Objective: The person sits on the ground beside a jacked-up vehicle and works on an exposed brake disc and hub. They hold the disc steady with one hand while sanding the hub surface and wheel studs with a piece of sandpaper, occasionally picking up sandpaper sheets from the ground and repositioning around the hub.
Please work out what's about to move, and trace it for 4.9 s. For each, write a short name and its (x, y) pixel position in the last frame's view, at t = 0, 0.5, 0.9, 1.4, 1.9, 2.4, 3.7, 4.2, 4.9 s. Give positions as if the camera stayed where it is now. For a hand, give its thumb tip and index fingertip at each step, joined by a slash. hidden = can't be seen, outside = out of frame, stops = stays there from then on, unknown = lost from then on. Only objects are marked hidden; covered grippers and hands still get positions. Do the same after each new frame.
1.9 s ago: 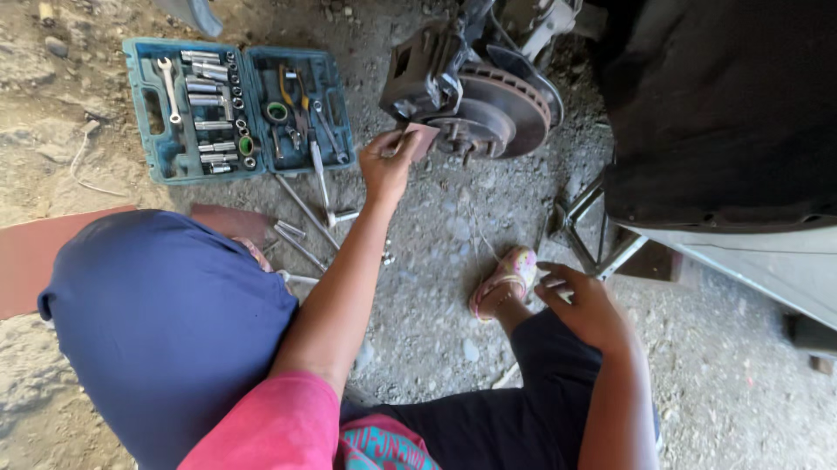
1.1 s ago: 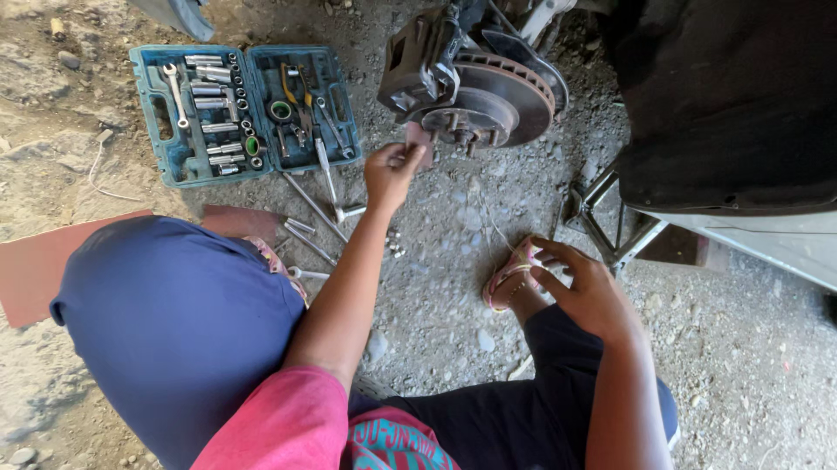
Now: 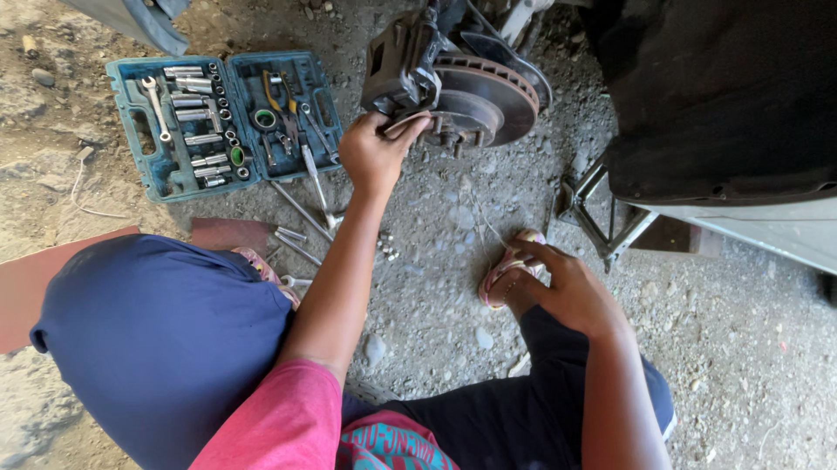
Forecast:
small folded piece of reddish-brown sandpaper: (407, 123) (401, 162) (410, 131) (480, 131) hidden hidden hidden hidden hidden
left hand: (427, 120)/(401, 118) (405, 153)/(387, 168) (410, 137)/(406, 129) (479, 139)/(473, 132) (531, 155)/(532, 148) (525, 144)/(524, 142) (546, 147)/(542, 142) (541, 137)/(532, 134) (532, 136)/(527, 138)
right hand: (516, 276)/(513, 242) (527, 284)/(528, 250) (532, 285)/(529, 246) (586, 307)/(577, 262) (656, 354)/(644, 295) (666, 362)/(656, 298) (698, 374)/(685, 304) (702, 367)/(690, 299) (707, 377)/(695, 309)

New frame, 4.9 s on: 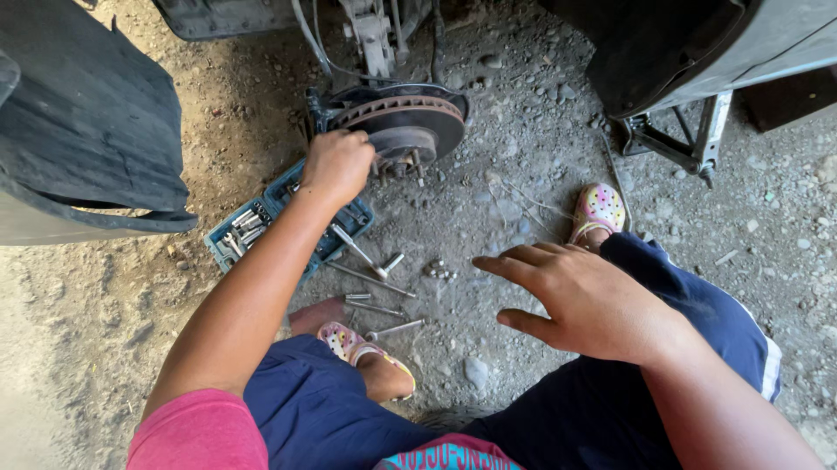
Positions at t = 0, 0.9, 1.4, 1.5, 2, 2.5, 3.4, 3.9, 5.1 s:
left hand: (362, 160)/(361, 163) (377, 150)/(364, 153) (383, 150)/(367, 155) (383, 156)/(366, 161) (390, 158)/(372, 161) (379, 160)/(367, 164) (376, 161)/(360, 165) (378, 163)/(361, 164) (388, 157)/(371, 163)
right hand: (502, 322)/(472, 257) (500, 317)/(468, 253) (501, 310)/(479, 251) (483, 276)/(472, 246) (453, 174)/(444, 102) (432, 170)/(438, 78) (420, 174)/(428, 80) stops

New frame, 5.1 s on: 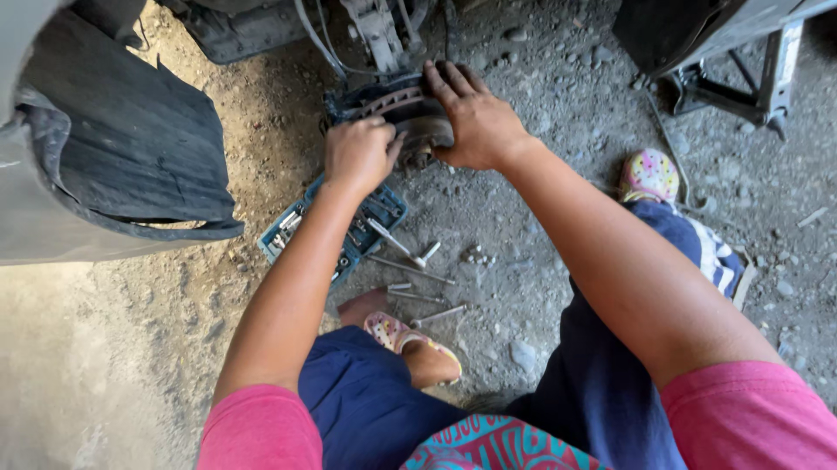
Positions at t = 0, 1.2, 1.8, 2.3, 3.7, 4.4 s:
small folded piece of reddish-brown sandpaper: hidden hidden hidden (416, 132) (398, 140) (418, 133)
left hand: (402, 139)/(387, 147) (397, 150)/(389, 147) (419, 139)/(400, 139) (424, 134)/(399, 137) (415, 135)/(386, 148) (431, 134)/(405, 143)
right hand: (436, 155)/(431, 60) (430, 157)/(424, 63) (440, 149)/(433, 56) (438, 143)/(429, 60) (446, 133)/(429, 62) (448, 133)/(428, 70)

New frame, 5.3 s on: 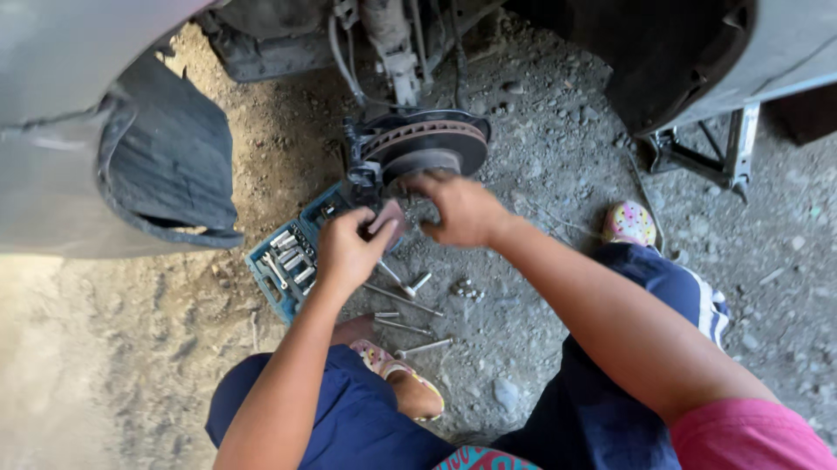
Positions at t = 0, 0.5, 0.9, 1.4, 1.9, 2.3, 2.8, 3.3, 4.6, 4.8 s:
small folded piece of reddish-brown sandpaper: (386, 219) (359, 257) (422, 216) (409, 185) (438, 211) (413, 184) (422, 202) (404, 202) (399, 197) (407, 203)
left hand: (394, 222)/(377, 225) (352, 260)/(346, 259) (326, 236)/(307, 209) (332, 229)/(299, 178) (344, 227)/(307, 168) (345, 232)/(307, 174) (343, 236)/(307, 180) (344, 243)/(308, 184) stops
right hand: (427, 224)/(409, 182) (360, 276)/(365, 248) (425, 224)/(421, 217) (395, 189)/(414, 187) (422, 198)/(430, 202) (399, 182)/(419, 183) (417, 199)/(426, 193) (402, 203)/(412, 196) (390, 191)/(404, 196) (393, 194)/(405, 198)

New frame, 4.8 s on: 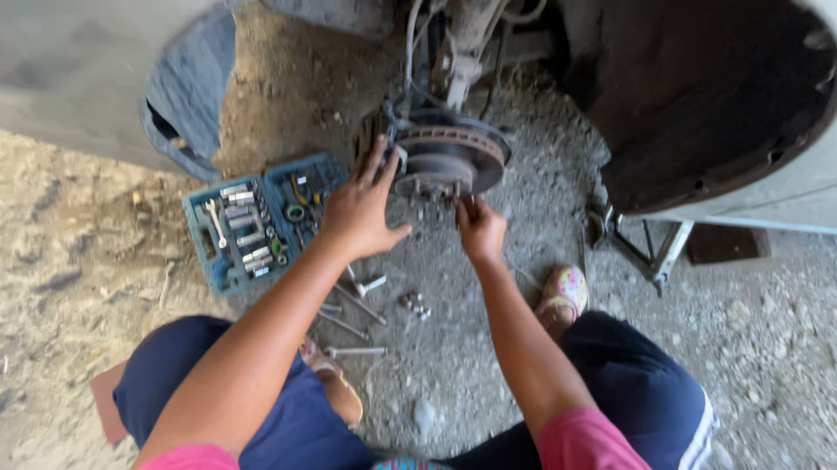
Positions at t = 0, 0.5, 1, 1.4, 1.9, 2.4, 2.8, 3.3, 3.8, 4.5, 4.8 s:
small folded piece of reddish-brown sandpaper: (466, 206) (468, 207) (465, 203) (466, 200) (462, 203) (487, 195) (484, 198) (475, 190) (461, 229) (467, 202) (465, 195)
right hand: (456, 192)/(464, 200) (456, 195)/(465, 199) (452, 192)/(461, 194) (451, 191)/(455, 192) (451, 191)/(456, 192) (474, 181)/(480, 185) (485, 178)/(487, 196) (468, 184)/(478, 187) (450, 214)/(452, 209) (453, 194)/(460, 188) (449, 193)/(458, 187)

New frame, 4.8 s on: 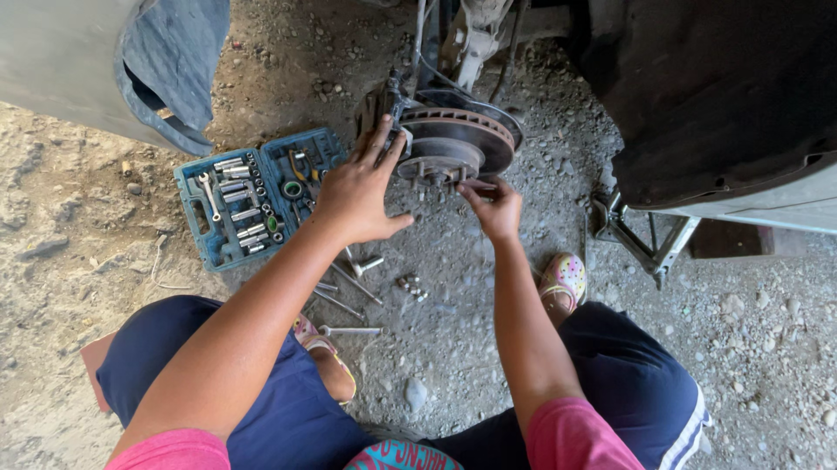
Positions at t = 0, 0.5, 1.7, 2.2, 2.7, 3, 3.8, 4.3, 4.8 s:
small folded piece of reddish-brown sandpaper: (476, 185) (473, 211) (495, 181) (480, 166) (524, 199) (493, 158) (460, 158) (488, 189) (449, 167)
right hand: (459, 182)/(469, 176) (454, 200)/(461, 199) (490, 174)/(494, 172) (470, 166)/(479, 160) (516, 181)/(519, 176) (490, 169)/(492, 164) (459, 165)/(471, 161) (479, 194)/(492, 199) (449, 173)/(456, 169)

